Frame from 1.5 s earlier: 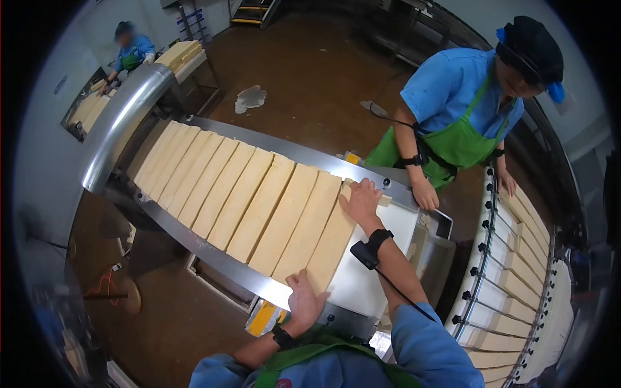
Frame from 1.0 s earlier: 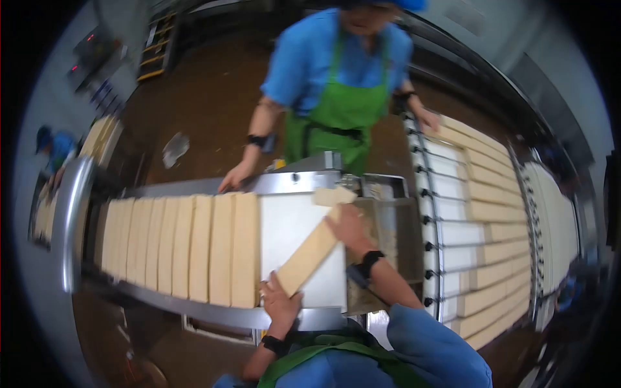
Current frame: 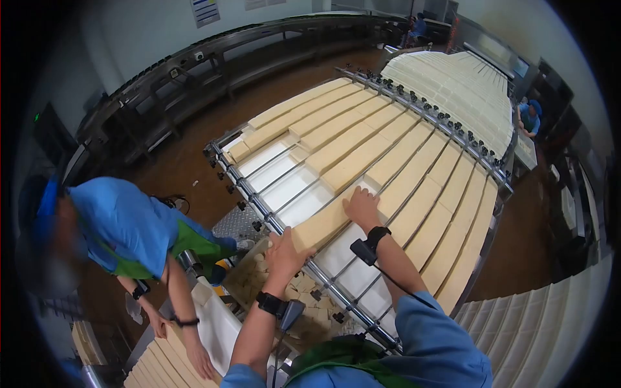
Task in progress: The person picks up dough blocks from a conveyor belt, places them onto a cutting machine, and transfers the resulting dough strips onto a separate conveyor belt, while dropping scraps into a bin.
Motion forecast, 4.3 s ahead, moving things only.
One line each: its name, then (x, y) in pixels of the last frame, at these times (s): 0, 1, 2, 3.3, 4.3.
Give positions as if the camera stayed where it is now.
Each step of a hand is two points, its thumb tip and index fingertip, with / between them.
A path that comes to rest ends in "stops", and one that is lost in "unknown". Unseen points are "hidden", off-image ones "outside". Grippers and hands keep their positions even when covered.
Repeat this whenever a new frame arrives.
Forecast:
long pale dough block: (325, 223) (346, 208) stops
long pale dough block: (186, 369) (186, 369) (199, 360) (341, 250) (367, 234)
left hand: (307, 254)/(290, 230) (242, 353)/(234, 346) (220, 385)/outside (324, 286)/(306, 257) (271, 313)/(263, 296)
right hand: (344, 203)/(357, 191) (248, 283)/(236, 269) (176, 335)/(171, 323) (357, 225)/(370, 213) (321, 276)/(312, 262)

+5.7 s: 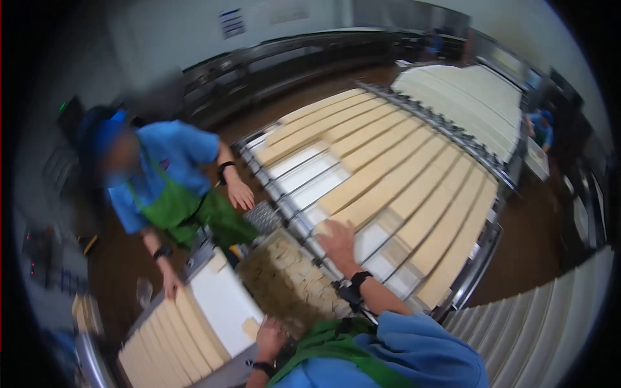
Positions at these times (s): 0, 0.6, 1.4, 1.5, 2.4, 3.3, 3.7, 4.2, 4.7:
long pale dough block: (184, 335) (184, 335) (184, 335) (184, 335) (212, 328) (224, 311) (271, 276) (354, 251) (368, 238)
left hand: (285, 330)/(283, 326) (288, 332)/(285, 328) (271, 332)/(267, 329) (247, 333)/(244, 331) (219, 356)/(200, 360) (226, 342)/(203, 337) (253, 308)/(230, 292) (339, 278)/(323, 248) (352, 262)/(344, 238)
right hand: (319, 239)/(319, 234) (323, 239)/(318, 235) (324, 239)/(317, 234) (330, 238)/(321, 230) (177, 303)/(172, 293) (208, 280)/(214, 269) (284, 242)/(294, 229) (375, 215)/(387, 214) (379, 222)/(394, 208)

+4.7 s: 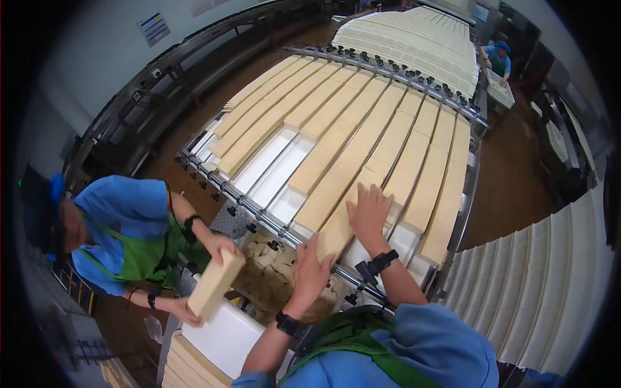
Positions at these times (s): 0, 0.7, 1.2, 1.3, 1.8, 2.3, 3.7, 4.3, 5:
long pale dough block: (343, 223) (345, 216) (350, 209) stops
long pale dough block: (201, 379) (201, 379) (201, 379) (201, 379) (201, 379) (201, 379) (201, 379) (219, 356) (229, 339)
left hand: (332, 258)/(315, 235) (302, 269)/(304, 242) (278, 319)/(269, 309) (284, 324)/(277, 315) (294, 328)/(288, 320) (297, 329)/(292, 322) outside (236, 385)/outside (236, 372)/(216, 373)
right hand: (350, 202)/(363, 183) (320, 263)/(312, 244) (319, 265)/(313, 259) (318, 264)/(313, 259) (317, 262)/(313, 258) (315, 261)/(313, 259) (275, 285)/(260, 268) (183, 347)/(174, 339) (199, 315)/(199, 298)

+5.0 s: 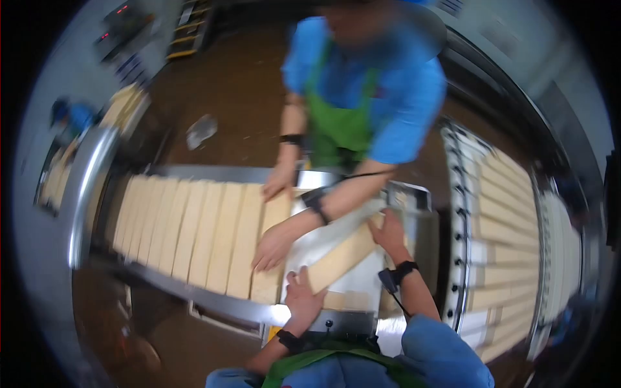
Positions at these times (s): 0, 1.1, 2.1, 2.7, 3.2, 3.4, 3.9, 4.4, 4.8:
long pale dough block: (342, 258) (484, 326) (507, 326) (504, 325) stops
small dough scrap: hidden hidden (476, 328) (449, 308) hidden hidden hidden hidden hidden
left hand: (325, 291)/(303, 269) (468, 338)/(478, 317) (475, 325)/(488, 315) (442, 308)/(457, 295) (414, 317)/(416, 300) (410, 320)/(411, 305) (403, 325)/(403, 311) (398, 328)/(397, 316) (398, 329)/(397, 319)
right hand: (365, 220)/(379, 212) (493, 307)/(493, 313) (470, 329)/(484, 318) (465, 330)/(469, 324) (468, 328)/(471, 324) (468, 328)/(471, 324) (466, 327)/(468, 323) (466, 326)/(467, 321) (463, 325)/(475, 311)

